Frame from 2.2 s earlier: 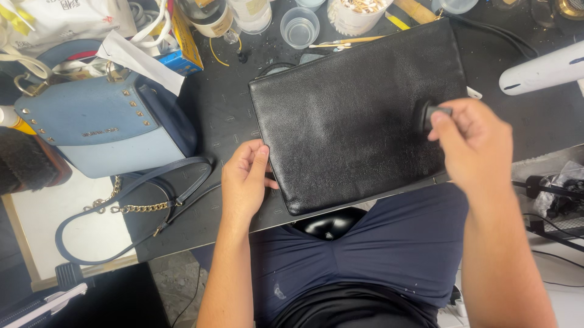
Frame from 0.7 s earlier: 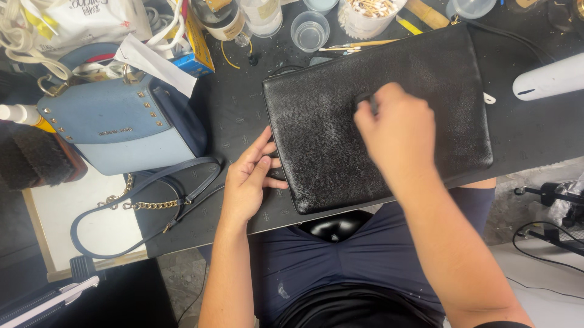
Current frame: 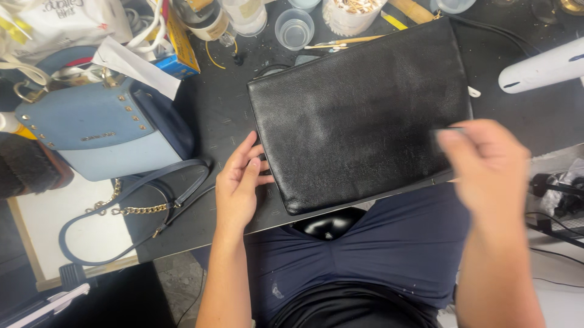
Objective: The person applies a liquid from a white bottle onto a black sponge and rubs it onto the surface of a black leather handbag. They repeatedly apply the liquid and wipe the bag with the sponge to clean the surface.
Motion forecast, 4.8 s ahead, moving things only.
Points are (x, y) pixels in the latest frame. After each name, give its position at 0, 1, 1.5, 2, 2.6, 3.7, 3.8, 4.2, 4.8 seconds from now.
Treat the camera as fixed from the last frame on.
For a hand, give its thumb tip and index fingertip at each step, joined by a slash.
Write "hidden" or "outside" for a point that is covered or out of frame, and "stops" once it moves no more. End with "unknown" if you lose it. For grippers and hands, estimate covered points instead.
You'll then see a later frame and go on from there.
black leather clutch bag: (363, 117) (373, 124) (372, 126) (367, 127) (361, 122) (365, 121) stops
black sponge: (445, 139) (516, 149) (522, 156) (514, 159) (491, 164) (478, 203) (476, 203) (474, 201) (487, 151)
left hand: (257, 160)/(253, 134) (262, 213)/(243, 156) (308, 210)/(234, 167) (322, 203)/(240, 172) (316, 200)/(238, 163) (276, 188)/(265, 171) (276, 188)/(266, 172) (283, 196)/(279, 185) (327, 199)/(322, 174)
right hand: (447, 137)/(449, 133) (542, 138)/(507, 154) (542, 145)/(491, 150) (535, 149)/(490, 155) (513, 154)/(493, 167) (476, 198)/(476, 198) (472, 198)/(473, 200) (471, 198)/(473, 199) (509, 145)/(501, 148)

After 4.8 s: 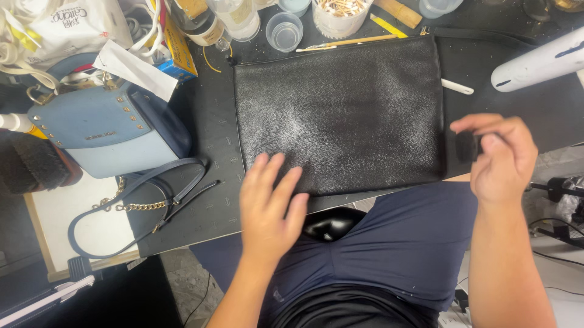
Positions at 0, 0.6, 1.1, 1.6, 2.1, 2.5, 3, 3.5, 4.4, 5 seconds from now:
black sponge: (468, 146) (472, 121) (459, 115) (457, 117) (462, 116) (459, 119) (412, 151) (389, 117) (415, 131) (380, 145)
left hand: (303, 195)/(296, 170) (388, 133)/(360, 78) (269, 108)/(227, 83) (278, 139)/(246, 106) (387, 179)/(361, 121) (384, 172)/(357, 118) (251, 133)/(239, 116) (232, 130)/(232, 116) (231, 131)/(230, 120) (231, 127)/(229, 114)
right hand: (489, 139)/(482, 142) (495, 112)/(483, 116) (481, 101)/(472, 108) (476, 105)/(469, 113) (485, 104)/(473, 110) (477, 109)/(469, 114) (411, 157)/(417, 143) (384, 125)/(392, 111) (408, 133)/(420, 133) (378, 151)/(387, 143)

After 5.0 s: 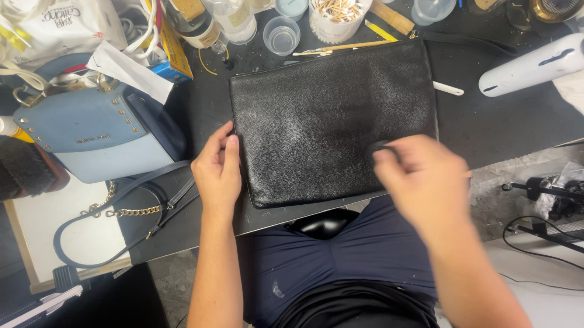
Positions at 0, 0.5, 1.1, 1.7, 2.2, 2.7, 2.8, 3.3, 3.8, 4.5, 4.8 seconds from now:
black sponge: (381, 151) (402, 169) (259, 196) (284, 208) (398, 187) (379, 163) (319, 175) (282, 187) (444, 149) (260, 172) (351, 152)
left hand: (232, 137)/(229, 123) (229, 124)/(233, 130) (235, 128)/(235, 132) (244, 129)/(237, 130) (243, 127)/(237, 129) (239, 127)/(238, 127) (239, 128)/(237, 127) (246, 136)/(241, 128) (249, 134)/(243, 127) (237, 128)/(239, 126) (239, 130)/(239, 125)
right hand: (380, 158)/(387, 150) (397, 168)/(414, 171) (271, 210)/(258, 210) (297, 223)/(285, 222) (429, 199)/(396, 194) (387, 182)/(371, 172) (325, 196)/(312, 186) (295, 205)/(284, 201) (463, 172)/(440, 158) (272, 191)/(263, 186) (366, 168)/(351, 163)

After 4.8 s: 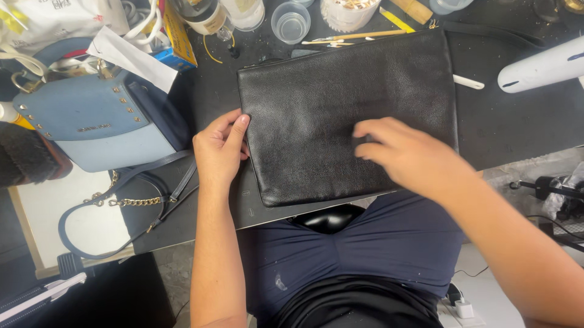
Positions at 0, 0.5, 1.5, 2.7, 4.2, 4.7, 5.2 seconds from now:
black sponge: (362, 143) (353, 129) (458, 104) (452, 88) (272, 142) (480, 162) (291, 193)
right hand: (377, 160)/(362, 155) (356, 146)/(352, 135) (445, 110)/(448, 96) (457, 97)/(458, 79) (273, 138)/(288, 140) (480, 163)/(495, 167) (288, 198)/(301, 196)

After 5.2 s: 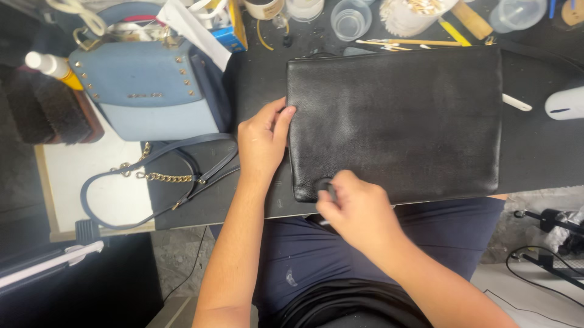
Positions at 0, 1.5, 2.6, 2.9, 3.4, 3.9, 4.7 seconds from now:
black sponge: (325, 190) (291, 207) (369, 116) (416, 117) (424, 123) (501, 140) (521, 138)
left hand: (292, 109)/(287, 98) (287, 110)/(286, 101) (283, 105)/(290, 98) (281, 106)/(288, 98) (287, 110)/(286, 101) (355, 167)/(326, 124) (423, 149)/(406, 90)
right hand: (322, 193)/(335, 194) (288, 216)/(300, 211) (363, 121)/(379, 121) (413, 121)/(423, 116) (430, 119)/(435, 116) (522, 131)/(518, 134) (536, 135)/(529, 132)

